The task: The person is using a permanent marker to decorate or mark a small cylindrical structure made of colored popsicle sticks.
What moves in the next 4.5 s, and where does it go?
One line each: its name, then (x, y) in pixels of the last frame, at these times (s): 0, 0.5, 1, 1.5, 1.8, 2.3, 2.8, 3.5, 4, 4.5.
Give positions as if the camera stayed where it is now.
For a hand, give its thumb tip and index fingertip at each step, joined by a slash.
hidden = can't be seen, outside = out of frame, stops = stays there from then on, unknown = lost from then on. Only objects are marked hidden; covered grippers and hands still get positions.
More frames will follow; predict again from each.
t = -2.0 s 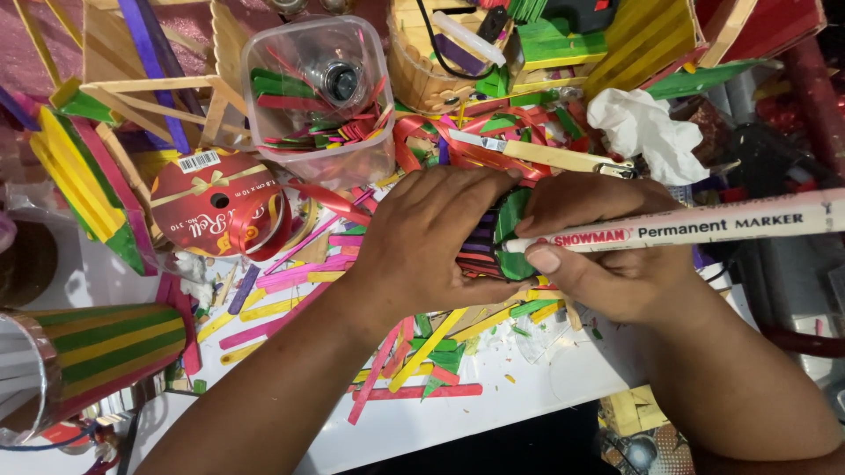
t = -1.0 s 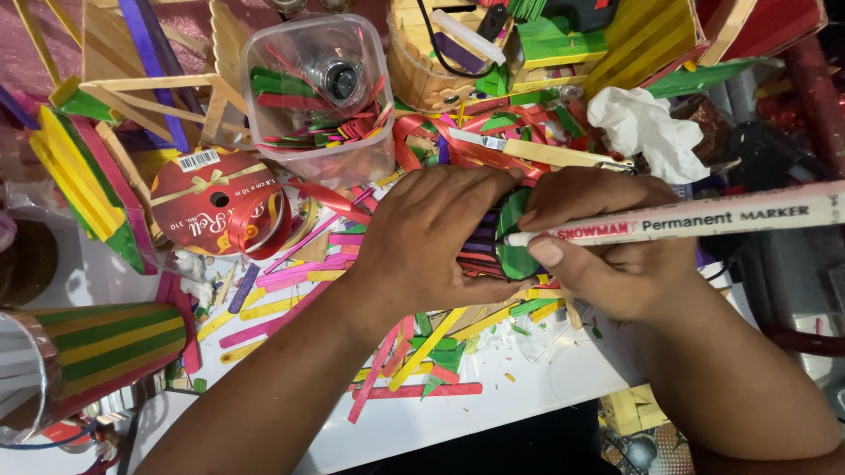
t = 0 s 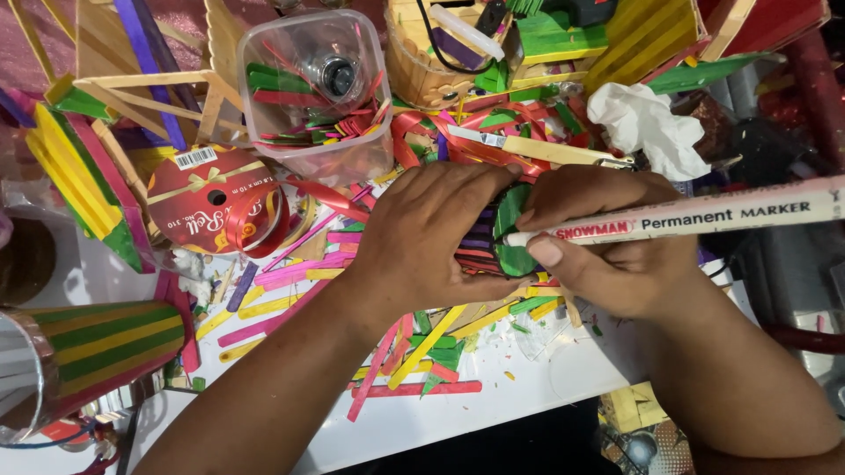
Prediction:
colored popsicle-stick cylinder with green round end: (487, 232) (487, 233) (486, 231) (484, 230) (484, 231) (485, 231) (483, 232) (488, 234) (506, 244) (499, 250)
white Snowman permanent marker: (679, 219) (675, 221) (675, 222) (675, 226) (675, 226) (675, 229) (676, 230) (700, 230) (768, 189) (729, 247)
left hand: (530, 281)/(513, 175) (526, 280)/(511, 174) (526, 278)/(510, 172) (526, 278)/(510, 169) (524, 278)/(509, 169) (525, 282)/(512, 173) (521, 285)/(512, 173) (527, 290)/(516, 174) (537, 303)/(513, 185) (527, 320)/(512, 184)
right hand: (536, 245)/(530, 227) (532, 255)/(529, 233) (532, 259)/(528, 235) (528, 263)/(530, 239) (528, 265)/(528, 238) (530, 270)/(526, 252) (529, 273)/(528, 257) (551, 270)/(550, 270) (641, 211)/(633, 205) (570, 275)/(567, 249)

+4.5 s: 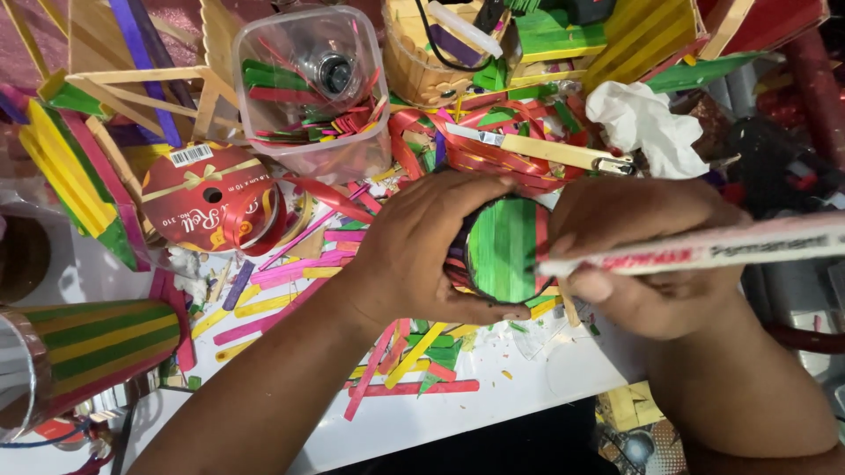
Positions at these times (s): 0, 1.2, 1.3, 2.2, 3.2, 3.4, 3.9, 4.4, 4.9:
white Snowman permanent marker: (726, 247) (685, 263) (681, 262) (680, 248) (690, 226) (691, 225) (721, 204) (699, 234) (688, 252)
left hand: (524, 319)/(509, 183) (520, 304)/(518, 187) (520, 307)/(521, 192) stops
right hand: (567, 275)/(564, 248) (529, 293)/(522, 271) (532, 300)/(526, 274) (527, 286)/(522, 251) (534, 259)/(531, 229) (531, 255)/(528, 228) (559, 220)/(566, 196) (539, 247)/(536, 223) (529, 274)/(533, 240)

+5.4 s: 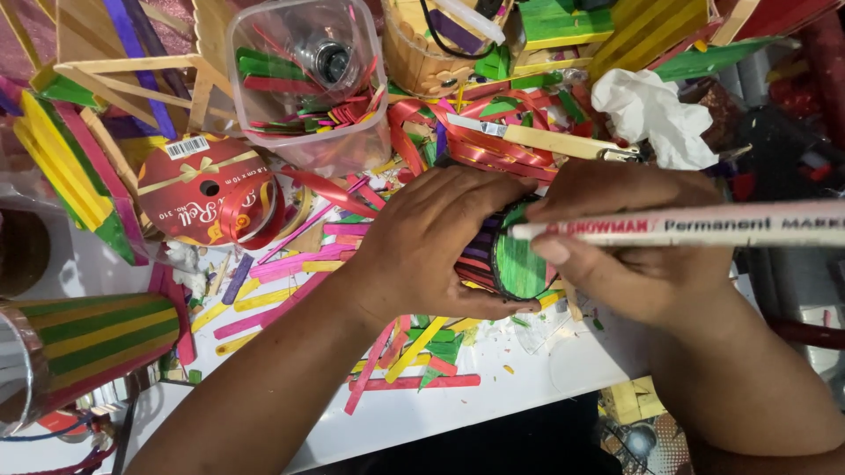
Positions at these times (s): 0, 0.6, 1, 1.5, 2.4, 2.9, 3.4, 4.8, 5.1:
colored popsicle-stick cylinder with green round end: (499, 248) (504, 247) (503, 247) (506, 245) (507, 248) (505, 237) (497, 229) (498, 215) (497, 211)
white Snowman permanent marker: (708, 226) (717, 215) (718, 211) (737, 203) (745, 202) (786, 201) (721, 242) (681, 260) (656, 263)
left hand: (537, 303)/(523, 187) (536, 306)/(522, 191) (533, 305)/(521, 187) (533, 304)/(523, 184) (540, 311)/(521, 188) (542, 277)/(518, 172) (539, 259)/(512, 169) (529, 259)/(499, 148) (530, 255)/(500, 147)
right hand: (538, 250)/(534, 222) (547, 220)/(551, 203) (545, 213)/(552, 192) (558, 204)/(577, 199) (567, 202)/(571, 182) (601, 200)/(608, 188) (542, 252)/(541, 218) (535, 259)/(533, 211) (520, 258)/(513, 216)

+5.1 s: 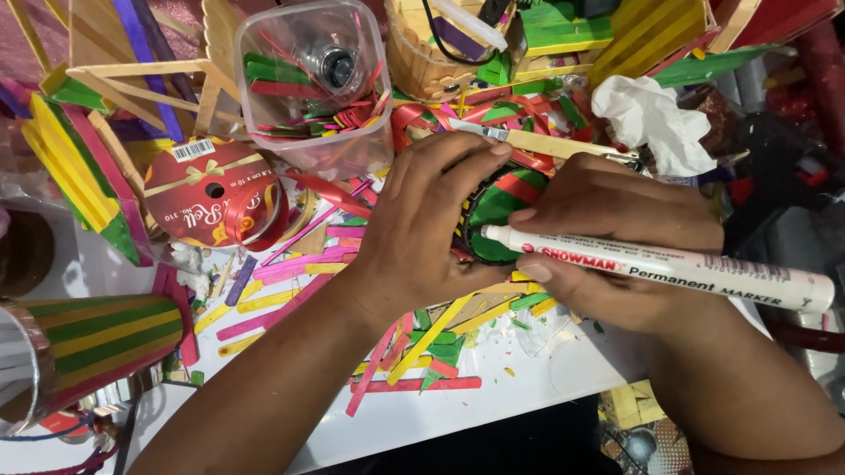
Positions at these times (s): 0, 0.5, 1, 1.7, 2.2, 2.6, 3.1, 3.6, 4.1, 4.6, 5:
white Snowman permanent marker: (656, 264) (661, 253) (661, 251) (657, 262) (659, 261) (676, 262) (647, 274) (667, 269) (655, 276) (637, 280) (662, 260)
left hand: (531, 257)/(502, 151) (530, 257)/(505, 153) (528, 256)/(504, 153) (531, 256)/(503, 154) (530, 256)/(500, 156) (533, 255)/(500, 157) (532, 246)/(501, 164) (528, 253)/(502, 162) (534, 248)/(496, 145) (531, 253)/(499, 150) (513, 253)/(497, 151)
right hand: (522, 259)/(515, 218) (533, 245)/(527, 206) (532, 239)/(529, 199) (525, 249)/(525, 210) (531, 246)/(533, 207) (542, 243)/(542, 201) (514, 252)/(525, 220) (536, 237)/(541, 195) (528, 253)/(536, 209) (514, 261)/(522, 217) (538, 224)/(537, 189)

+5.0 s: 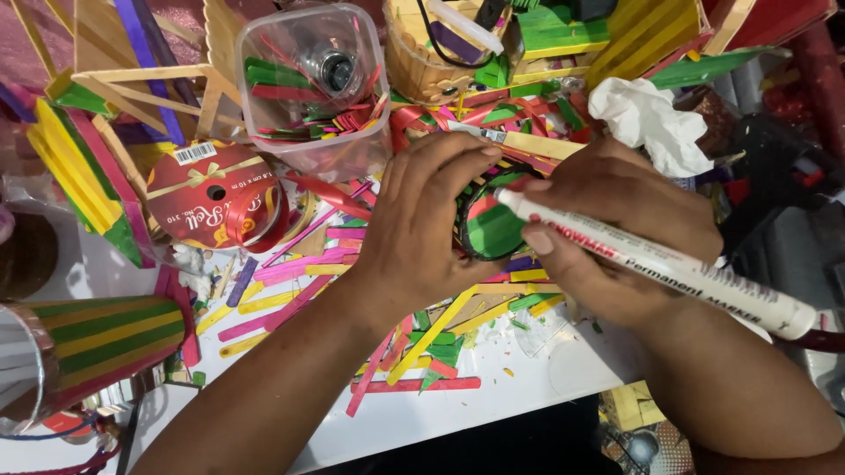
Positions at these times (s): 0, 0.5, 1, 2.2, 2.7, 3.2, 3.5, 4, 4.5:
white Snowman permanent marker: (654, 259) (658, 259) (655, 261) (653, 270) (651, 270) (633, 278) (639, 275) (654, 267) (634, 279)
left hand: (510, 253)/(493, 152) (506, 257)/(493, 152) (508, 242)/(491, 151) (521, 230)/(485, 162) (516, 226)/(487, 161) (526, 238)/(489, 158) (524, 232)/(488, 159) (513, 224)/(484, 161) (525, 242)/(488, 162)
right hand: (532, 224)/(531, 190) (526, 219)/(537, 191) (523, 224)/(537, 195) (520, 233)/(537, 203) (522, 232)/(535, 197) (512, 251)/(526, 208) (514, 245)/(528, 201) (525, 229)/(538, 193) (512, 254)/(522, 211)

